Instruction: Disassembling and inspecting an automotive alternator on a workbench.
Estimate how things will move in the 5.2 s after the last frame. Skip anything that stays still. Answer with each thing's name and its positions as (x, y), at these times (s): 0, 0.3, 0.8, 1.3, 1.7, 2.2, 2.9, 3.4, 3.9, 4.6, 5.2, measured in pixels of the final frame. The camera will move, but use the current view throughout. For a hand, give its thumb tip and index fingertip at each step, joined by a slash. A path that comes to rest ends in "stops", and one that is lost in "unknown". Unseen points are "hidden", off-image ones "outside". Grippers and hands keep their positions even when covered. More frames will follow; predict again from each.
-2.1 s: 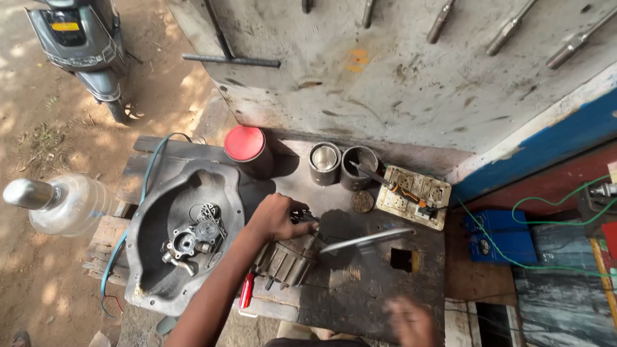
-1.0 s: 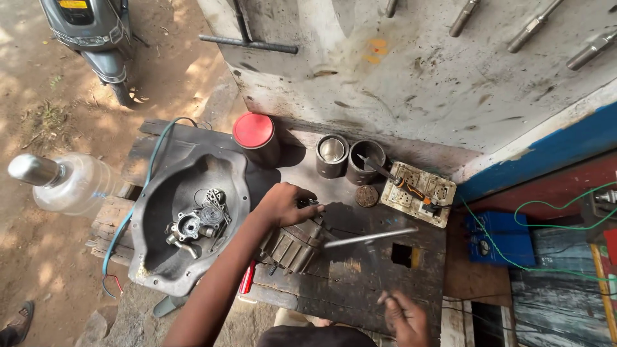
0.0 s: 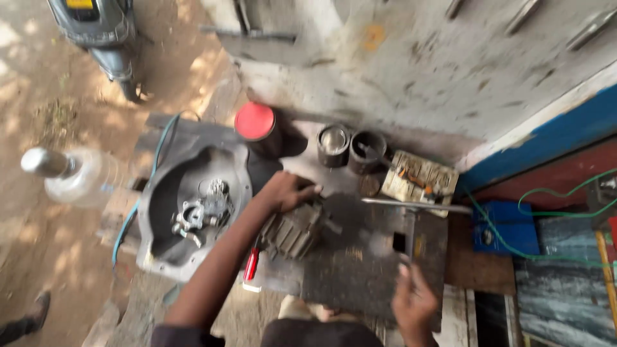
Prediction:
automotive alternator: (292, 227) (289, 232) (290, 231) (290, 236) (301, 219) (294, 219) (291, 226) (289, 229) (320, 231) (352, 258) (350, 273)
T-handle socket wrench: (410, 236) (390, 239) (398, 237) (349, 262) (416, 246) (375, 242) (378, 236) stops
left hand: (320, 189)/(314, 190) (316, 193)/(309, 197) (315, 194)/(310, 186) (314, 192)/(309, 183) (298, 205)/(262, 180) (298, 245)/(260, 201) (290, 260)/(275, 205) (292, 265)/(258, 211) (316, 266)/(315, 207) (348, 274)/(349, 224) (366, 257)/(328, 237)
right hand: (390, 281)/(385, 271) (387, 283)/(380, 277) (389, 266)/(389, 254) (360, 268)/(358, 255) (409, 284)/(411, 273) (380, 275)/(379, 264) (381, 255)/(383, 253) (317, 247)/(312, 192) (349, 228)/(323, 206) (382, 257)/(355, 242) (387, 278)/(362, 260)

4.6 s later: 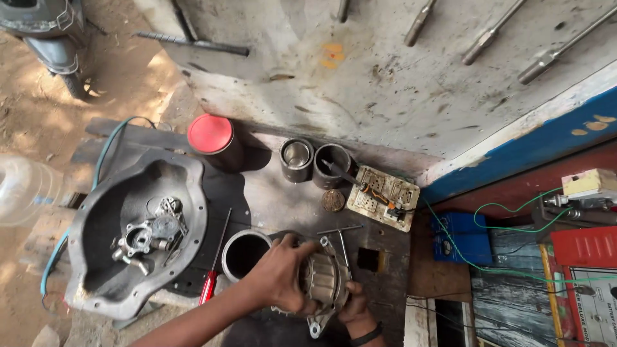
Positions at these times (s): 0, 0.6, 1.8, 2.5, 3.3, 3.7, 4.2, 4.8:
automotive alternator: (318, 282) (316, 297) (316, 310) (315, 313) (326, 315) (325, 320) (318, 302) (335, 306)
left hand: (311, 306)/(315, 248) (331, 284)/(294, 258) (312, 341)/(308, 274) outside/(281, 272) outside/(312, 274) outside/(310, 283) (326, 326)/(281, 273) (292, 277)/(312, 280)
right hand: (349, 279)/(323, 261) (354, 299)/(330, 278) (349, 309)/(323, 293) (357, 314)/(332, 295) (360, 312)/(333, 293) (353, 338)/(326, 315) (354, 307)/(335, 294) (354, 310)/(329, 300)

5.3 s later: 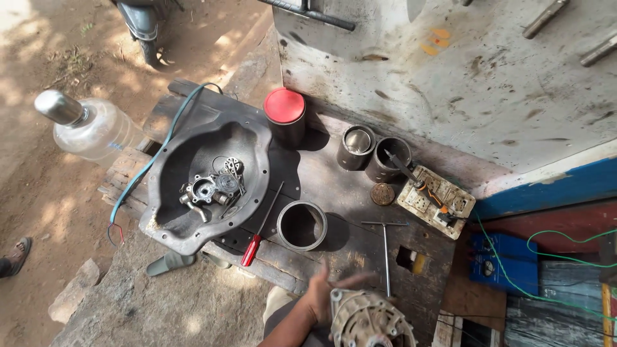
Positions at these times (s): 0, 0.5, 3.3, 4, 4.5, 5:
automotive alternator: (369, 323) (333, 331) hidden hidden hidden (190, 346)
hammer with dark handle: hidden hidden (168, 170) (166, 227) (253, 266) outside
left hand: (320, 254)/(372, 274) (331, 282)/(343, 301) unknown
right hand: (366, 301)/(345, 300) (352, 289)/(335, 298) (155, 197)/(152, 185) (164, 250)/(155, 239) (225, 292)/(227, 289) outside

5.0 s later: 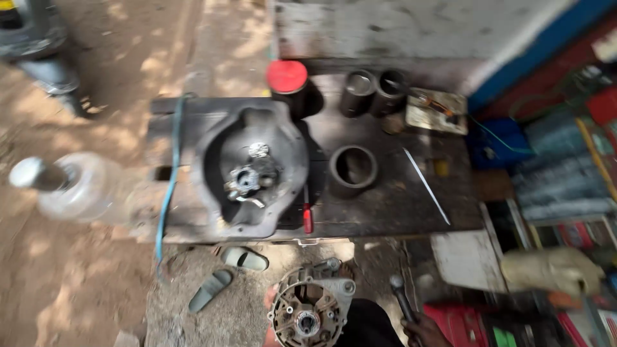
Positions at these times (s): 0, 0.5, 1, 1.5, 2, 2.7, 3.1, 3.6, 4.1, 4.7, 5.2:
automotive alternator: (309, 310) (352, 297) (354, 278) (349, 275) (351, 282) (370, 274) (369, 269) (396, 261) (398, 261) (395, 258) (371, 242)
hammer with dark handle: (408, 310) (440, 291) (448, 292) (471, 286) (436, 299) (454, 301) (459, 264) (453, 238) (448, 240) (446, 234) (421, 208)
left hand: (252, 313)/(271, 317) (327, 260)/(337, 264) (336, 268)/(350, 274) (321, 273)/(337, 276) (312, 280)/(330, 283) (351, 263)/(370, 270) (353, 239)/(371, 248) (365, 237)/(381, 243) (369, 237)/(387, 243) (360, 235)/(377, 238) (345, 223)/(365, 213)
right hand: (400, 325)/(402, 324) (431, 297)/(433, 300) (436, 301)/(438, 301) (462, 300)/(454, 292) (434, 317)/(430, 304) (450, 318)/(448, 313) (455, 266)/(453, 276) (443, 237)/(442, 238) (441, 237)/(436, 232) (438, 231)/(431, 226) (414, 214)/(406, 204)

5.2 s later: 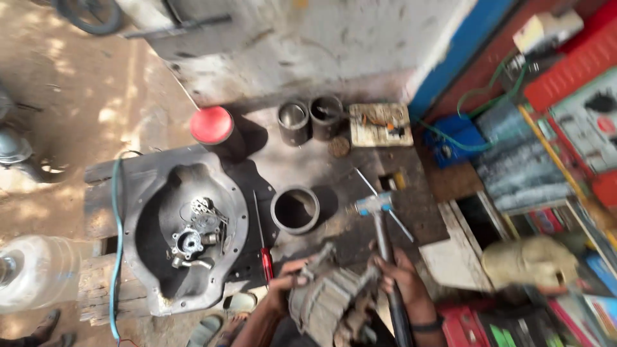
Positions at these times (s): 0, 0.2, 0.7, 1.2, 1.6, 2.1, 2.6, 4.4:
automotive alternator: (330, 301) (317, 294) (300, 294) (306, 288) (312, 270) (313, 261) (312, 259) (306, 282)
hammer with dark handle: (388, 255) (376, 257) (360, 261) (358, 259) (363, 247) (357, 248) (354, 253) hidden
left hand: (297, 286)/(325, 265) (286, 274)/(311, 258) (274, 274)/(294, 256) (281, 265)/(299, 256) (287, 252)/(306, 251) (287, 241)/(296, 252) (286, 238)/(284, 243) (301, 300)/(288, 267)
right hand: (379, 263)/(373, 249) (367, 257)/(363, 250) (348, 258)/(348, 253) (343, 262)/(348, 256) (348, 247)/(353, 244) (343, 243)/(346, 243) (342, 246)/(345, 245) unknown

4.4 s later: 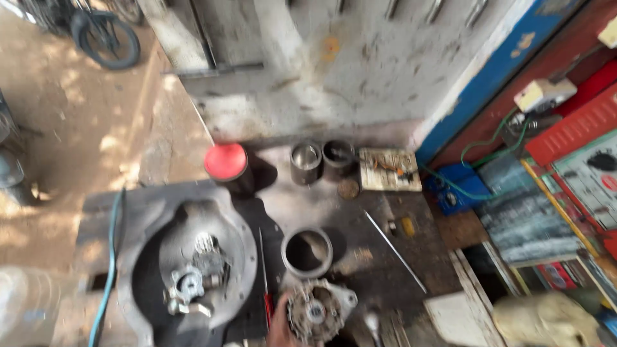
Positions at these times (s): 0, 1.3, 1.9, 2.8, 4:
automotive alternator: (315, 311) (310, 285) (313, 280) (335, 267) (299, 236)
hammer with dark handle: hidden (371, 329) (373, 280) (386, 241) (353, 269)
left hand: (310, 330)/(296, 295) (310, 317)/(292, 269) (319, 308)/(292, 267) (341, 300)/(298, 250) (300, 233)/(285, 216)

